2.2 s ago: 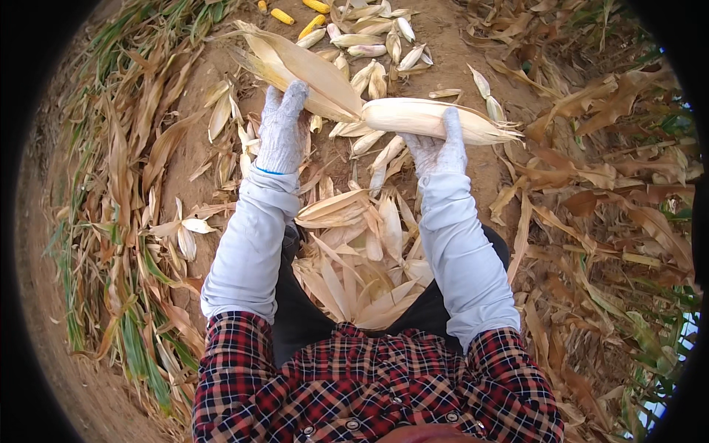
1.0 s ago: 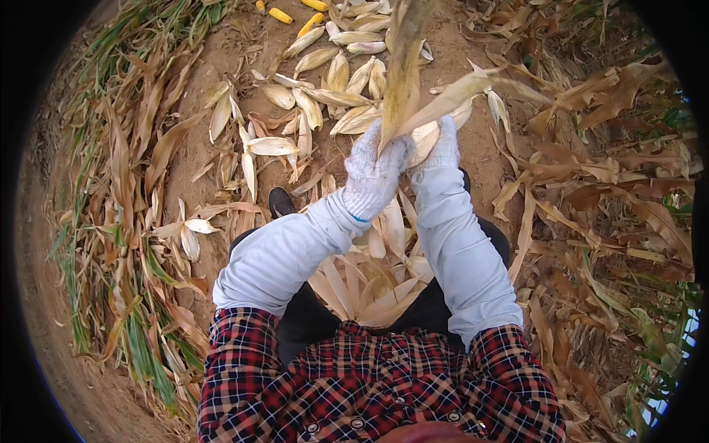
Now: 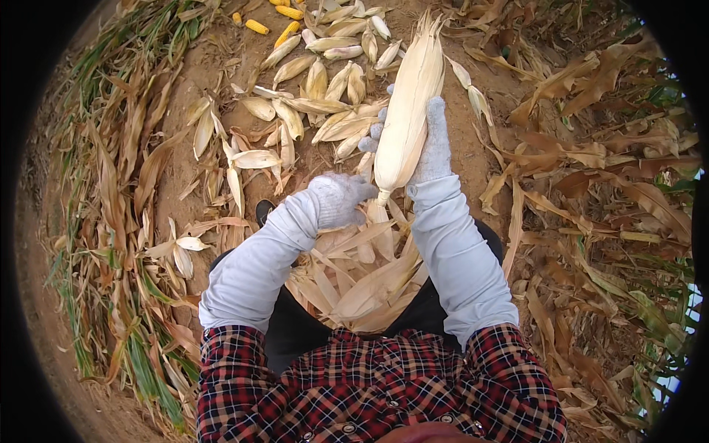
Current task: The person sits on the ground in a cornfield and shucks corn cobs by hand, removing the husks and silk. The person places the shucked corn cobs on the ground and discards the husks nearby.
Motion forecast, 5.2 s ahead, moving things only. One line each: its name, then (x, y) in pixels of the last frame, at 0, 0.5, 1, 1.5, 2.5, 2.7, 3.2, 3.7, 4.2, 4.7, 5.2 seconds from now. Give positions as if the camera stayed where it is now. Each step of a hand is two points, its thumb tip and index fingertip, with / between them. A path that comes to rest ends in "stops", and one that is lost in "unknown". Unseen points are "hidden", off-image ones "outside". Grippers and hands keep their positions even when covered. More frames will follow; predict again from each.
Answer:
ear of corn: (410, 109) (351, 140) (348, 143) (367, 139) (385, 130) (369, 137) (355, 147) (361, 131) (393, 121) (404, 116) (370, 128)
pale inner corn husk: hidden (351, 140) (338, 135) (319, 120) (308, 110) (327, 124) (322, 125) (324, 124) (269, 112) (289, 97) (264, 85)
left hand: (360, 213)/(368, 189) (344, 107)/(336, 98) (322, 108)/(322, 106) (303, 99)/(314, 92) (340, 132)/(324, 114) (345, 132)/(332, 115) (338, 127)/(339, 121) (327, 116)/(332, 114) (227, 99)/(233, 95) (301, 121)/(288, 98) (263, 92)/(287, 89)
right hand: (443, 100)/(391, 97) (369, 128)/(341, 136) (366, 129)/(337, 128) (362, 129)/(365, 121) (385, 117)/(396, 106) (357, 138)/(368, 115) (348, 154)/(349, 119) (357, 139)/(362, 109) (413, 112)/(407, 107) (435, 106)/(420, 105) (401, 116)/(382, 113)

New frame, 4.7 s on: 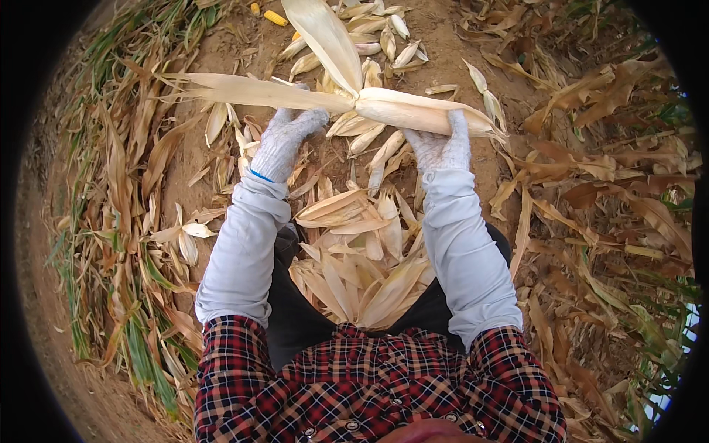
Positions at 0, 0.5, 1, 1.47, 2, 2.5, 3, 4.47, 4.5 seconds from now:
ear of corn: (423, 115) (389, 125) (403, 129) (405, 128) (391, 121) (340, 129) (383, 132) (349, 135) (349, 135)
pale inner corn husk: (310, 89) (286, 74) (303, 78) (312, 76) (282, 75) (218, 107) (302, 95) (247, 121) (246, 121)
left hand: (321, 113)/(308, 90) (285, 81)/(309, 80) (303, 80)/(328, 83) (309, 76)/(330, 87) (279, 77)/(304, 80) (210, 95)/(229, 86) (317, 88)/(318, 81) (154, 85)/(187, 101) (153, 86)/(185, 100)
right hand: (455, 107)/(439, 106) (422, 115)/(401, 111) (438, 120)/(423, 112) (440, 116)/(429, 110) (460, 111)/(434, 102) (408, 125)/(391, 115) (455, 110)/(435, 103) (433, 122)/(401, 115) (432, 122)/(402, 115)

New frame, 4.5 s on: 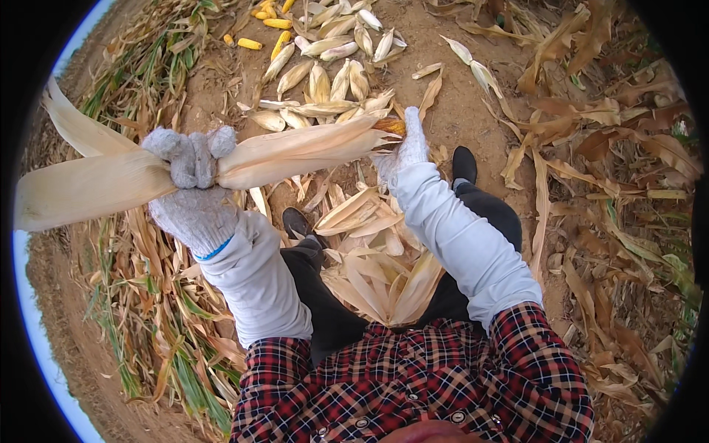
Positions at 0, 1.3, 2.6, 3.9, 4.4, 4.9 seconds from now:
ear of corn: (338, 142) (406, 123) (441, 103) (326, 116) (270, 106) (361, 128)
pale inner corn husk: (216, 166) (215, 172) (378, 249) (349, 229) stops
brown corn silk: (385, 126) (386, 121) (402, 131) (357, 150) (377, 159) (352, 142)
left hand: (134, 159)/(163, 163) (107, 183)/(128, 186) (371, 229)/(370, 208) (297, 126)/(331, 123) (257, 125)/(286, 111) (345, 166)/(343, 136)
right hand: (415, 108)/(385, 109) (432, 95)/(416, 100) (478, 82)/(457, 79) (369, 127)/(363, 119) (369, 164)/(365, 146) (388, 99)/(381, 101)

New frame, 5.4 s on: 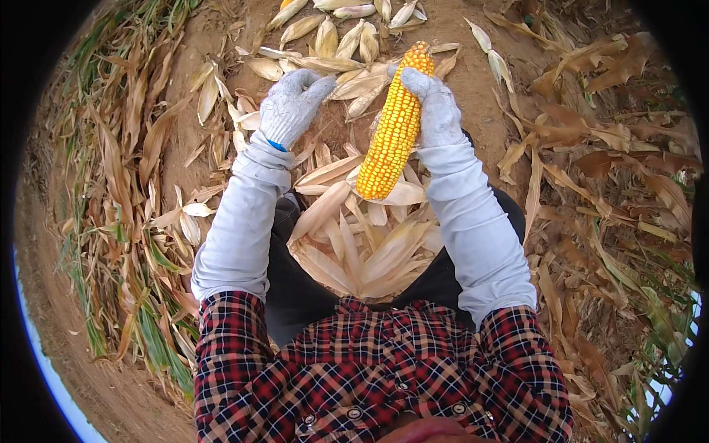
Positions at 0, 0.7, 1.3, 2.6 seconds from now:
ear of corn: (395, 122) (438, 120) (443, 105) (390, 139)
brown corn silk: (347, 117) (329, 143) (382, 197) (301, 119)
left hand: (332, 78)/(326, 87) (342, 117)/(341, 127) (407, 167)/(418, 170) (272, 79)/(337, 110)
right hand: (408, 73)/(392, 70) (475, 59)/(431, 65) (501, 64)/(475, 55) (416, 79)/(366, 98)

